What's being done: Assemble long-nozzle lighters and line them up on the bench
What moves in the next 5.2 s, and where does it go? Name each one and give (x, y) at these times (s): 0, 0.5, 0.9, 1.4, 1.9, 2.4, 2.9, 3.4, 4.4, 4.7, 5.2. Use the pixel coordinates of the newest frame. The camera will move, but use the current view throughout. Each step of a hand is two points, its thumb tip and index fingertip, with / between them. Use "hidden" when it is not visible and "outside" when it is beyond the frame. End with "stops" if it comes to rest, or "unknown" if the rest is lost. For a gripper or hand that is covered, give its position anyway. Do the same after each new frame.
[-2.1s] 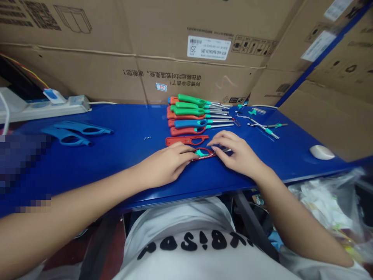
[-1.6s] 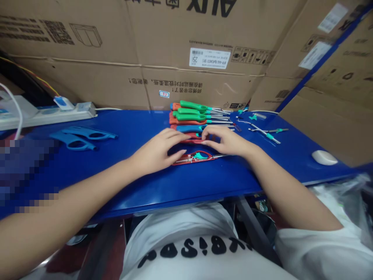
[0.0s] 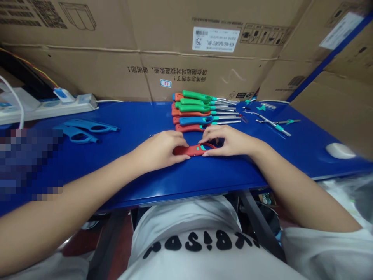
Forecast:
red long-nozzle lighter: (202, 151) (198, 140) (196, 129) (197, 131) (199, 139) (197, 128) (199, 128) (196, 139) (203, 147) (204, 147) (208, 149)
red handle shell half: (193, 150) (192, 140) (188, 130) hidden hidden hidden hidden hidden hidden hidden hidden
small screwdriver with dark red handle: (242, 118) (242, 118) (242, 118) (242, 118) (242, 118) (242, 118) (242, 118) (242, 118) (242, 118) (244, 116) (262, 96)
left hand: (187, 157)/(187, 152) (188, 144)/(186, 143) (182, 126)/(178, 137) (188, 139)/(190, 133) (190, 146)/(194, 136) (182, 135)/(182, 133) (181, 135)/(184, 131) (188, 146)/(191, 142) (187, 150)/(192, 137) (184, 151)/(191, 138) (188, 157)/(196, 145)
right hand: (205, 156)/(199, 148) (201, 143)/(204, 143) (204, 138)/(196, 125) (205, 135)/(201, 134) (205, 138)/(204, 139) (221, 124)/(220, 120) (213, 130)/(210, 127) (206, 140)/(200, 140) (220, 140)/(218, 138) (241, 120)/(240, 114) (258, 97)/(258, 98)

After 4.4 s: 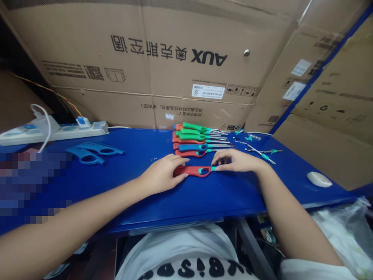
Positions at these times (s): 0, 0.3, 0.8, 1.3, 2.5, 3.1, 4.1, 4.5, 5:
small screwdriver with dark red handle: (231, 145) (235, 145) (247, 130) (160, 143) (196, 134) (195, 137) (194, 138) (194, 138) (188, 144)
tiny silver screw: hidden hidden hidden (152, 159) (183, 153) (184, 159) (184, 160) (185, 161) (185, 166)
left hand: (186, 174)/(190, 162) (182, 175)/(189, 163) (186, 180)/(193, 169) (187, 184)/(195, 172) (189, 157)/(187, 157) (190, 162)/(187, 164) (190, 164)/(188, 162) (189, 164)/(188, 164) (190, 167)/(187, 167)
right hand: (215, 165)/(213, 164) (233, 148)/(232, 142) (244, 131)/(245, 131) (164, 135)/(168, 140) (200, 114)/(201, 127) (196, 121)/(199, 132) (195, 120)/(198, 128) (193, 124)/(194, 130) (186, 138)/(182, 128)

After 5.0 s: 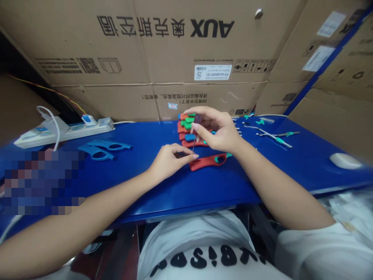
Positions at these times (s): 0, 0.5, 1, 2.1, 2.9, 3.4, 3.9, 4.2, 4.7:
small screwdriver with dark red handle: (195, 132) (193, 140) (192, 141) (193, 142) (193, 142) (191, 144) (194, 142) stops
left hand: (198, 156)/(195, 157) (197, 170)/(199, 161) (197, 170)/(194, 163) stops
right hand: (192, 127)/(186, 116) (190, 136)/(185, 132) (185, 141)/(183, 132) (183, 142)/(181, 133) (182, 142)/(181, 137) (188, 136)/(178, 133) (183, 140)/(183, 138) (187, 136)/(175, 129) (183, 142)/(180, 137)

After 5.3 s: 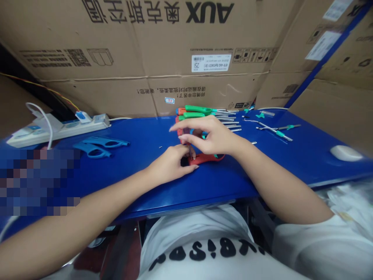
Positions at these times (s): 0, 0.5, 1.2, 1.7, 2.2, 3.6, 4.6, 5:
red long-nozzle lighter: (211, 158) (212, 157) (211, 156) (211, 157) (210, 156) (206, 96) (201, 106) (201, 106)
small screwdriver with dark red handle: (190, 138) (191, 137) (191, 138) (191, 138) (193, 138) (256, 114) (245, 124) (248, 128)
blue handle shell half: (106, 142) (106, 142) (106, 142) (106, 142) (106, 142) (106, 142) (106, 142) (110, 134)
left hand: (195, 166)/(194, 161) (196, 166)/(194, 161) (196, 165)/(194, 160) (196, 165)/(193, 159) (195, 164)/(193, 158) (186, 102)/(187, 99) (124, 128)/(130, 123) (112, 141)/(119, 134)
right hand: (182, 136)/(173, 131) (179, 139)/(178, 133) (181, 139)/(182, 138) (180, 142)/(181, 141) (181, 141)/(184, 139) (254, 108)/(254, 112) (246, 119)/(245, 116) (246, 116)/(244, 113)

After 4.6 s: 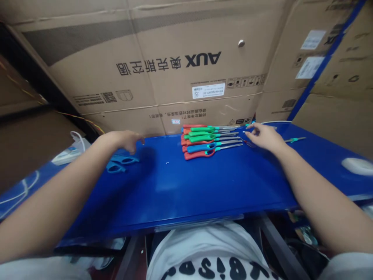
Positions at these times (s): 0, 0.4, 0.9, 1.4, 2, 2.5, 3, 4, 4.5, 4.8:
blue handle shell half: (124, 158) (129, 153) (189, 159) (201, 166) (205, 167) (207, 165) stops
blue handle shell half: hidden (130, 156) (191, 163) (202, 170) (209, 182) (213, 179) (211, 174) stops
metal nozzle tube with green collar and wires: (293, 140) (293, 140) (293, 140) (293, 140) (293, 140) (293, 137) (294, 134) (229, 166) (234, 170) (234, 170)
left hand: (138, 147)/(143, 142) (128, 158)/(134, 152) (188, 167)/(196, 153) (203, 174)/(203, 162) (203, 171)/(201, 162) (206, 187)/(203, 179) (199, 180)/(197, 174) (201, 163)/(203, 158) (203, 170)/(205, 168) (203, 171)/(206, 169)
right hand: (246, 134)/(246, 131) (246, 131)/(243, 129) (216, 166)/(212, 152) (217, 170)/(220, 169) (218, 175)/(230, 175) (275, 142)/(271, 138) (289, 137)/(289, 136) (231, 167)/(229, 167) (234, 171)/(229, 171) (236, 171)/(234, 172)

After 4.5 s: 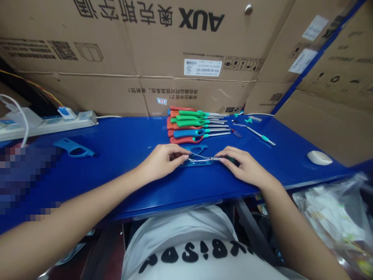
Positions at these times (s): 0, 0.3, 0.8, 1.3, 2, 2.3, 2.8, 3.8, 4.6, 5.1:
left hand: (189, 157)/(192, 156) (190, 158)/(192, 157) (190, 157)/(191, 156) (188, 160)/(189, 159) (186, 160)/(188, 159) (186, 160)/(188, 159) (186, 160)/(189, 158) (187, 159)/(190, 159) (181, 169)/(191, 160) (185, 172)/(195, 163)
right hand: (221, 160)/(215, 159) (223, 159)/(220, 160) (221, 163)/(218, 163) (219, 162)/(214, 163) (218, 162)/(216, 164) (218, 162)/(218, 163) (218, 160)/(218, 163) (216, 160)/(218, 164) (216, 160)/(217, 163) (203, 170)/(200, 168)

